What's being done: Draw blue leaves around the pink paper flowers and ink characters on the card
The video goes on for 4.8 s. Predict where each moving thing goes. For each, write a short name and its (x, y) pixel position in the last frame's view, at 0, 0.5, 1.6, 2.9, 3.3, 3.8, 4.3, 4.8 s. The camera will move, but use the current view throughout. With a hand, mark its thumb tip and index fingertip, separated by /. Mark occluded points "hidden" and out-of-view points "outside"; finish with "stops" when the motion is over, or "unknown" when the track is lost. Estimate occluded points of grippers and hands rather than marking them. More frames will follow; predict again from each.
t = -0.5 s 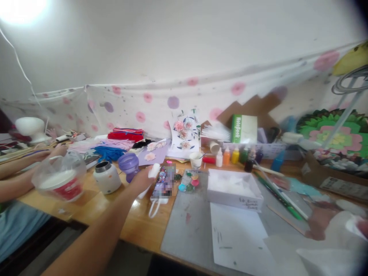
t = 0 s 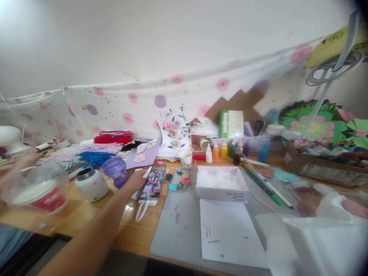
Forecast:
white tissue sheets: hidden (292, 242) (217, 254) (278, 264) outside outside outside (281, 271)
left hand: (152, 175)/(151, 174) (217, 194)/(214, 181) (175, 206)/(180, 197) (256, 241)/(258, 240) outside (242, 255)/(235, 259) (251, 223)/(249, 220) outside/(271, 266)

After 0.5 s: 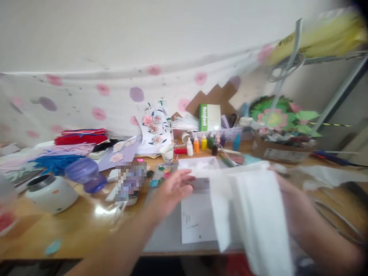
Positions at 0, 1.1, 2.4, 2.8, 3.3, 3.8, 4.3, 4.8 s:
white tissue sheets: (253, 215) (193, 240) (242, 235) (241, 248) (210, 257) (221, 252) (245, 240) (234, 234)
left hand: (193, 184)/(192, 173) (151, 203)/(158, 193) (226, 220)/(229, 218) (241, 265)/(237, 266) (214, 234)/(211, 240) (222, 206)/(221, 203) (238, 263)/(238, 238) (232, 240)/(232, 240)
right hand: (265, 169)/(246, 166) (208, 220)/(202, 215) (245, 175)/(231, 178) (234, 189)/(247, 197) unknown

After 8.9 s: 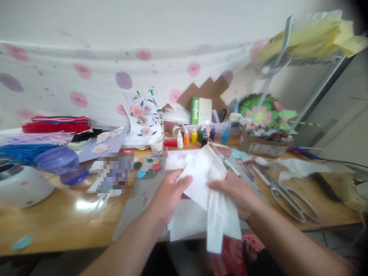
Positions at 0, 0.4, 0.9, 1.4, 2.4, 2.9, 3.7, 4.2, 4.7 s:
white tissue sheets: (207, 188) (200, 194) (192, 211) (191, 208) (205, 199) (208, 206) (192, 204) (192, 209) (192, 208)
left hand: (195, 175)/(196, 171) (191, 199)/(190, 201) (174, 228)/(171, 216) (180, 217)/(188, 212) (218, 228)/(217, 194) (213, 199)/(205, 201) (182, 186)/(181, 183) (176, 197)/(176, 177) (175, 198)/(176, 191)
right hand: (207, 185)/(204, 175) (216, 184)/(211, 172) (208, 194)/(202, 183) (207, 192)/(203, 183) (219, 175)/(222, 175) (207, 173)/(204, 175) (205, 192)/(199, 179) (210, 200)/(199, 184) (211, 204)/(202, 186)

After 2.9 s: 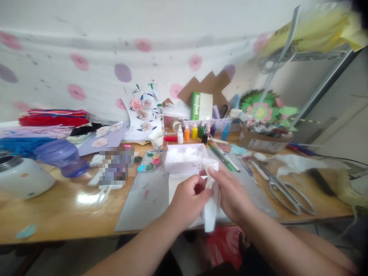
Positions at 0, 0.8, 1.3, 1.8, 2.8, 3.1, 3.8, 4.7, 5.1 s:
white tissue sheets: (210, 195) (192, 195) (192, 201) (193, 200) (187, 200) (187, 200) (183, 209) (190, 244) (193, 245)
left hand: (213, 191)/(205, 193) (183, 179)/(181, 177) (177, 190)/(176, 171) (175, 191)/(176, 184) (206, 218)/(204, 184) (191, 247)/(189, 195) (173, 227)/(186, 234) (189, 228)/(200, 220) (194, 233)/(208, 232)
right hand: (208, 166)/(205, 168) (205, 185)/(199, 173) (209, 192)/(199, 178) (211, 196)/(201, 180) (181, 211)/(180, 184) (196, 212)/(197, 182) (198, 235)/(190, 226) (200, 222)/(202, 224) (203, 223)/(204, 223)

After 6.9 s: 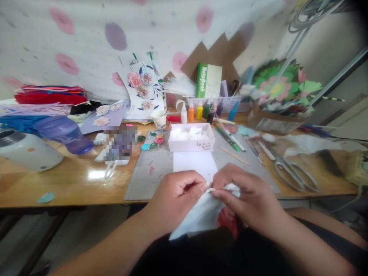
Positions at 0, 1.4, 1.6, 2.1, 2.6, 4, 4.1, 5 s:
white tissue sheets: (202, 212) (205, 199) (204, 199) (207, 220) (202, 194) (208, 181) stops
left hand: (206, 184)/(204, 197) (198, 182)/(194, 195) (195, 180)/(186, 194) (198, 190)/(186, 188) (190, 168)/(189, 174) (215, 159)/(219, 147) (217, 155)/(216, 152) (222, 151)/(206, 151)
right hand: (215, 190)/(218, 194) (216, 202)/(211, 185) (214, 192)/(213, 195) (217, 192)/(229, 206) (225, 170)/(234, 180) (213, 156)/(216, 159) (214, 157)/(218, 160) (222, 160)/(233, 175)

